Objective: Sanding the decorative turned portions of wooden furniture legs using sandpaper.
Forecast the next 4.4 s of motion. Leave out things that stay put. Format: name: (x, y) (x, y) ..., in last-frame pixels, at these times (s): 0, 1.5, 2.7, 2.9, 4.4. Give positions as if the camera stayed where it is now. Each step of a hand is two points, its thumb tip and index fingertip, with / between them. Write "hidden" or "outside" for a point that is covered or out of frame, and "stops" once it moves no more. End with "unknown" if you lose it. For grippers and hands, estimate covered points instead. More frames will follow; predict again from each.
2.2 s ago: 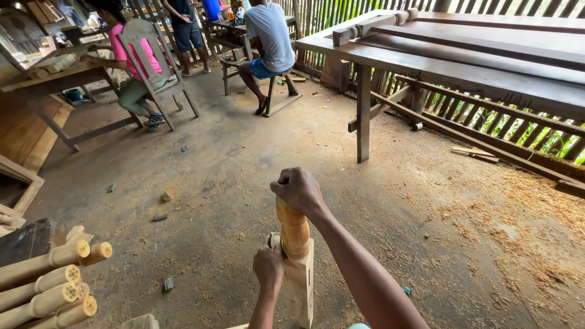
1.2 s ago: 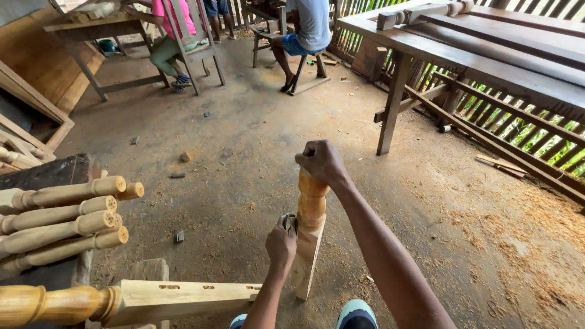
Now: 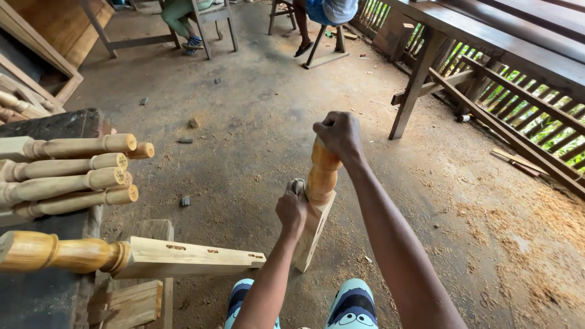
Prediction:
turned wooden furniture leg: (319, 195) (319, 196) (308, 188) (313, 191) (315, 201)
worn curled sandpaper piece: (298, 186) (304, 209) (81, 306) outside outside
left hand: (300, 190)/(297, 197) (302, 207)/(305, 213) (39, 306)/outside (258, 241)/(231, 217) (325, 225)/(299, 199)
right hand: (317, 127)/(323, 131) (320, 127)/(327, 130) (309, 117)/(317, 117) (317, 118)/(324, 120) (314, 129)/(324, 133)

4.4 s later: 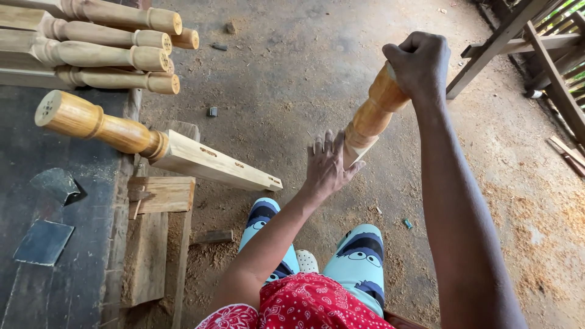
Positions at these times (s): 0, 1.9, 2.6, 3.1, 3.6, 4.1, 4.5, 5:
turned wooden furniture leg: (361, 135) (359, 123) (361, 141) (370, 141) stops
dark folded sandpaper square: (44, 242) (137, 187) (331, 138) (338, 141) (330, 135) (332, 138) (343, 141) (339, 135)
left hand: (361, 162)/(340, 130) (118, 186)/(106, 160) (328, 131)/(333, 125) (345, 151)/(344, 132) (327, 135)/(321, 144) (338, 132)/(336, 118) (349, 135)/(354, 131) (347, 134)/(346, 122)
right hand: (388, 49)/(398, 58) (392, 33)/(404, 35) (387, 52)/(399, 63) (406, 57)/(415, 67) (404, 58)/(415, 68) (402, 56)/(414, 67) (400, 55)/(410, 65) (395, 53)/(404, 63)

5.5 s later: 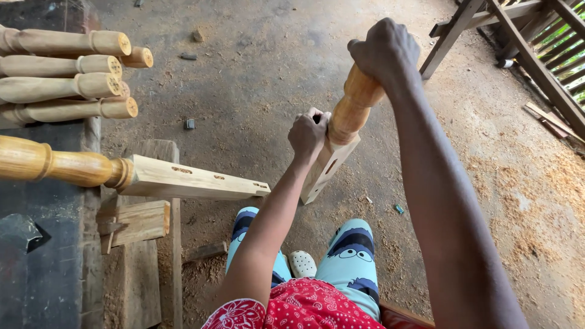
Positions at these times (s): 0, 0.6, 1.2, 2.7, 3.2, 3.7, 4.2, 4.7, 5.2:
turned wooden furniture leg: (343, 131) (350, 129) (349, 126) (350, 124) (348, 131) (346, 128) (345, 132) (339, 133) (334, 138)
dark folded sandpaper square: (317, 119) (322, 120) (321, 119) (332, 118) (329, 129) (329, 126) (327, 127) (323, 123) (316, 128)
left hand: (325, 114)/(320, 120) (331, 116)/(329, 118) (328, 113)/(325, 117) (333, 103)/(332, 110) (330, 114)/(328, 119) (330, 111)/(328, 115) (330, 113)/(330, 119) (322, 107)/(322, 111) (313, 112)/(310, 118)
right hand: (356, 43)/(373, 54) (371, 44)/(377, 53) (365, 41)/(372, 45) (368, 45)/(377, 52) (368, 50)/(380, 59) (361, 48)/(376, 57) (355, 53)/(373, 63) (340, 58)/(354, 65) (331, 59)/(346, 67)

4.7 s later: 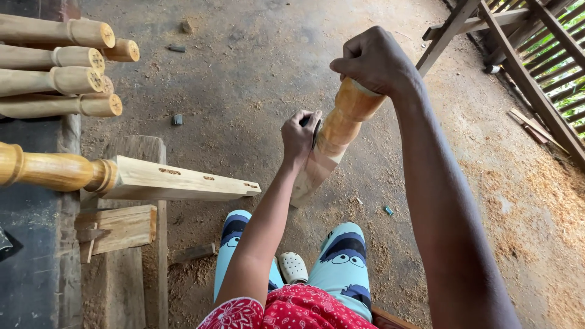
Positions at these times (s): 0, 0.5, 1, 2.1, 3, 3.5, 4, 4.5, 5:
dark folded sandpaper square: (315, 130) (308, 134) (310, 129) (310, 140) (314, 149) (318, 137) (317, 134) stops
left hand: (315, 113)/(315, 118) (305, 118)/(302, 124) (305, 117)/(303, 125) (302, 124)/(300, 132) (309, 130)/(306, 136) (318, 125)/(314, 132) (312, 120)/(308, 126) (321, 121)/(318, 126) (316, 118)/(316, 126)
right hand: (335, 66)/(349, 73) (326, 66)/(340, 76) (339, 57)/(348, 67) (359, 48)/(363, 63) (365, 54)/(373, 66) (380, 49)/(384, 64) (370, 44)/(377, 61) (363, 53)/(379, 68) (345, 56)/(361, 74)

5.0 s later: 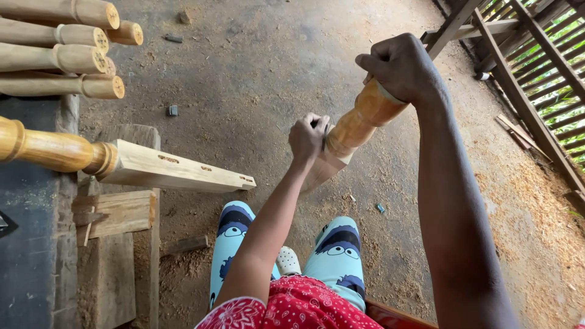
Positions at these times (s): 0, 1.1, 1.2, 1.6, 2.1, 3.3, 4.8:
turned wooden furniture leg: (341, 143) (337, 147) (337, 146) (338, 143) (338, 139) (348, 142) (347, 125)
dark folded sandpaper square: (324, 133) (314, 162) (313, 161) (311, 165) (313, 147) (322, 129) (318, 118)
left hand: (323, 119)/(322, 126) (315, 143)/(318, 147) (314, 141)/(317, 151) (315, 148)/(314, 147) (311, 131)/(306, 128) (321, 119)/(316, 122) (320, 110)/(315, 115)
right hand: (359, 59)/(373, 76) (356, 53)/(375, 73) (356, 54)/(377, 74) (357, 49)/(367, 65) (345, 49)/(356, 62) (357, 53)/(372, 72) (357, 56)/(363, 55)

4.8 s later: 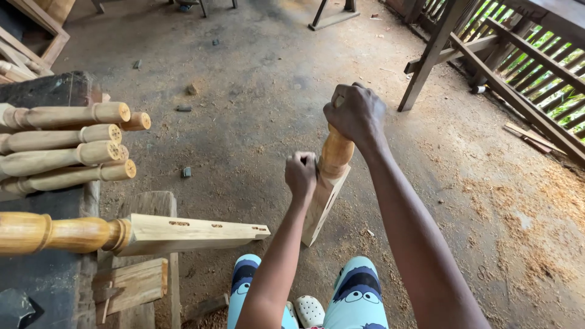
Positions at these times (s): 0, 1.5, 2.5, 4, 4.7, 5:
turned wooden furniture leg: (333, 169) (341, 173) (345, 170) (341, 171) stops
left hand: (311, 155)/(308, 160) (309, 148)/(307, 151) (311, 152)/(306, 155) (309, 146)/(305, 148) (311, 155)/(307, 161) (312, 142)/(306, 145)
right hand: (329, 108)/(336, 106) (332, 111)/(339, 98) (339, 109)/(337, 92) (327, 111)/(335, 102) stops

